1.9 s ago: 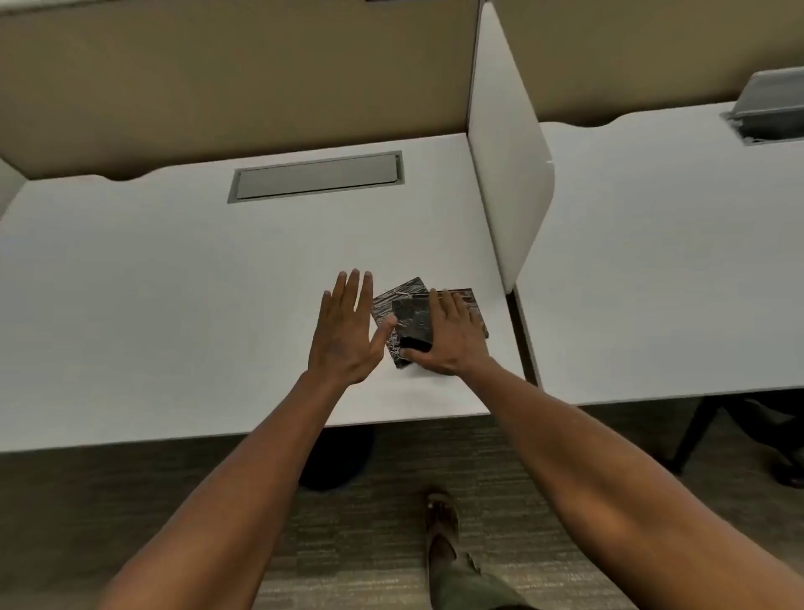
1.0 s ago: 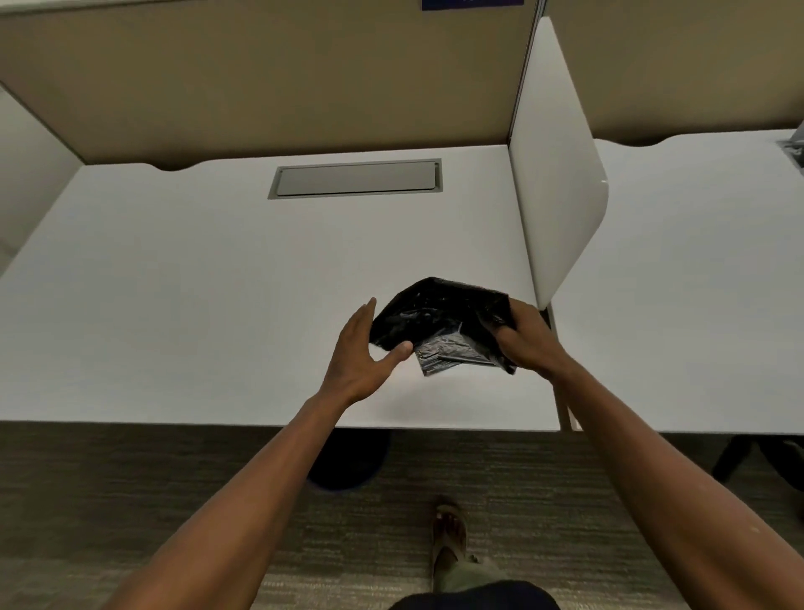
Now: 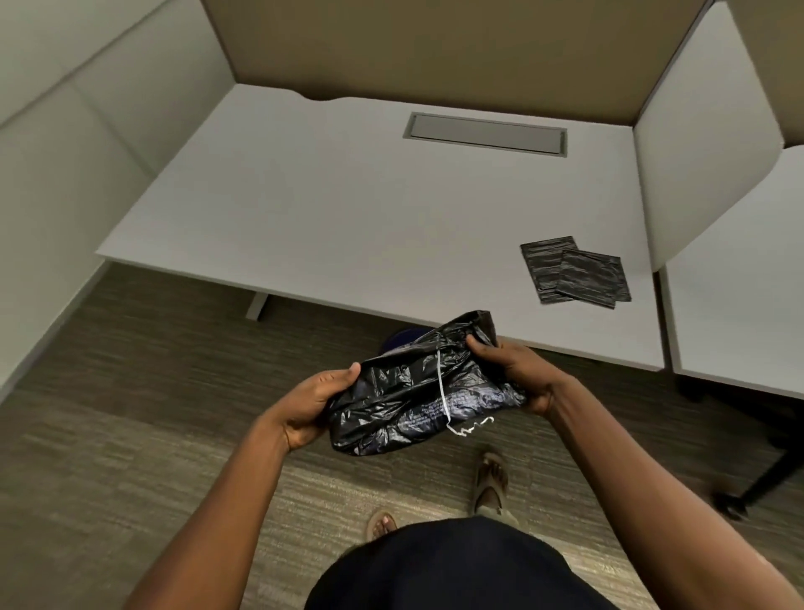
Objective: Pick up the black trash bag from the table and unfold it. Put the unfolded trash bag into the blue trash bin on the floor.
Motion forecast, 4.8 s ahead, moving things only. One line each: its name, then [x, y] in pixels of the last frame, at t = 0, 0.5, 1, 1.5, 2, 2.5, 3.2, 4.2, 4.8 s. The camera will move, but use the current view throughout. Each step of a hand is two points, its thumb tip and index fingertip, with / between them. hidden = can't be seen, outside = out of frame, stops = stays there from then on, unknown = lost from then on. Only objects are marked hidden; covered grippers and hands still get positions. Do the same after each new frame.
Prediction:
black trash bag: [422, 390] [366, 418] [410, 388] [460, 428] [493, 436] [440, 414] [416, 389] [391, 405] [401, 423]
left hand: [364, 368]/[380, 385] [357, 418]/[358, 400] [287, 400]/[295, 404] [330, 420]/[327, 417] [383, 372]/[373, 362] [443, 412]/[430, 402] [366, 414]/[372, 400] [335, 439]/[336, 437] [340, 383]/[354, 383]
right hand: [461, 344]/[464, 354] [369, 384]/[362, 404] [514, 343]/[506, 359] [563, 414]/[552, 420] [556, 452]/[554, 460] [432, 378]/[430, 399] [458, 415]/[467, 387] [456, 451]/[456, 402] [464, 394]/[460, 383]

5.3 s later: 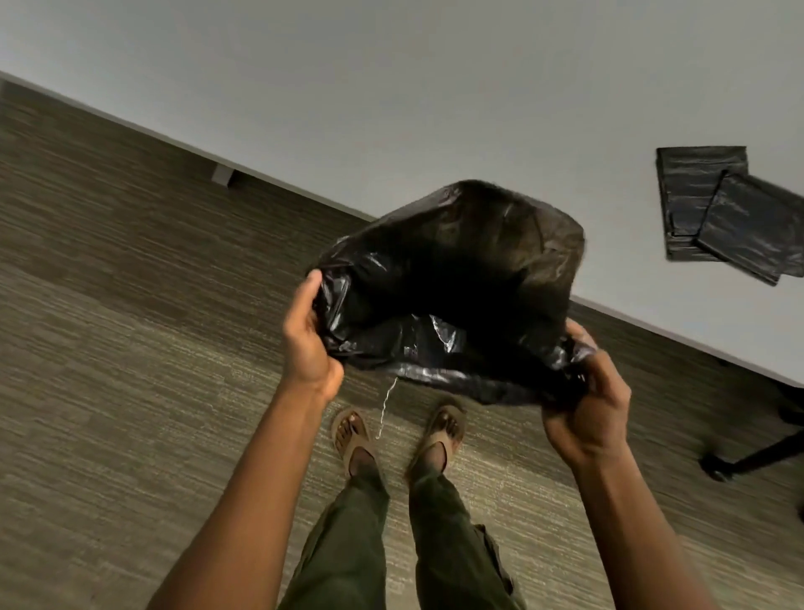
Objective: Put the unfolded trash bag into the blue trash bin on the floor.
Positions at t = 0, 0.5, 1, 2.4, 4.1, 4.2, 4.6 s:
black trash bag: [452, 299] [436, 327] [438, 323] [429, 324] [436, 284] stops
left hand: [318, 274]/[351, 263] [398, 323]/[383, 305] [364, 295]/[373, 299] [385, 291]/[376, 291] unknown
right hand: [573, 345]/[554, 322] [482, 353]/[473, 344] [500, 329]/[497, 320] [416, 336]/[436, 314] [483, 267]/[483, 259] [484, 272]/[491, 262] [499, 293]/[502, 289]

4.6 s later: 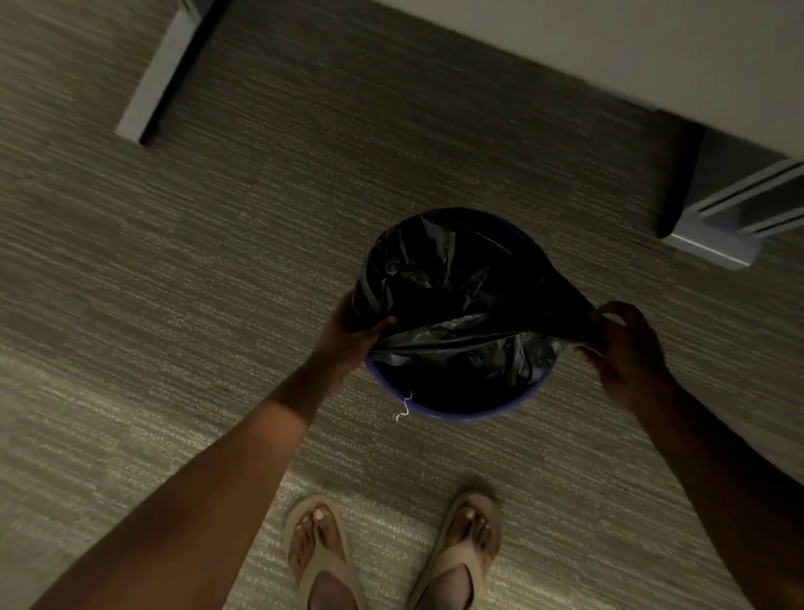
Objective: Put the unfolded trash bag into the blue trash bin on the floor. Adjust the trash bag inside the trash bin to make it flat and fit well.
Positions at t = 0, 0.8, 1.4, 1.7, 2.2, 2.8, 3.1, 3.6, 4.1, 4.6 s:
left hand: [398, 322]/[381, 292] [433, 421]/[447, 367] [425, 419]/[452, 398] [426, 430]/[454, 417] [455, 423]/[473, 409] [379, 384]/[366, 383] [411, 402]/[396, 388] [383, 366]/[349, 357] [456, 415]/[450, 386] [410, 338]/[418, 305]
right hand: [588, 319]/[598, 312] [545, 236]/[540, 265] [559, 290]/[554, 282] [563, 319]/[557, 306] [542, 353]/[559, 348] [544, 391]/[552, 381] [547, 380]/[537, 368] [567, 392]/[566, 391] [482, 293]/[470, 253] [489, 345]/[482, 308]

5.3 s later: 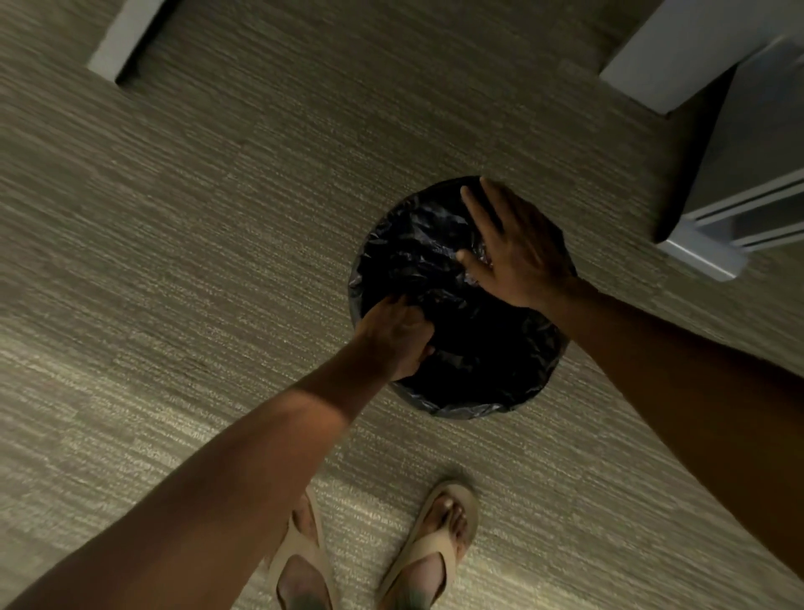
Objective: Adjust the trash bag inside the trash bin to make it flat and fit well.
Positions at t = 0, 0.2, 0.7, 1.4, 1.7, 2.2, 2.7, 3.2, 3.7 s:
black trash bag: [461, 298] [464, 301] [462, 299] [461, 291] [461, 291] [461, 290] [462, 300] [370, 252] [241, 189]
round blue trash bin: [461, 299] [461, 299] [461, 299] [461, 299] [461, 299] [462, 293] [462, 301] [369, 255] [240, 192]
left hand: [433, 345]/[428, 315] [436, 315]/[435, 277] [415, 347]/[440, 300] [468, 369]/[451, 354] [464, 338]/[458, 331] [388, 293]/[347, 259] [378, 346]/[377, 334] [279, 320]/[279, 305] [168, 259]/[170, 248]
right hand: [460, 252]/[472, 193] [464, 220]/[485, 186] [473, 337]/[458, 300] [455, 283]/[428, 240] [467, 254]/[461, 241] [553, 277]/[569, 267] [544, 368]/[534, 360] [468, 312]/[461, 311] [340, 227]/[341, 229]

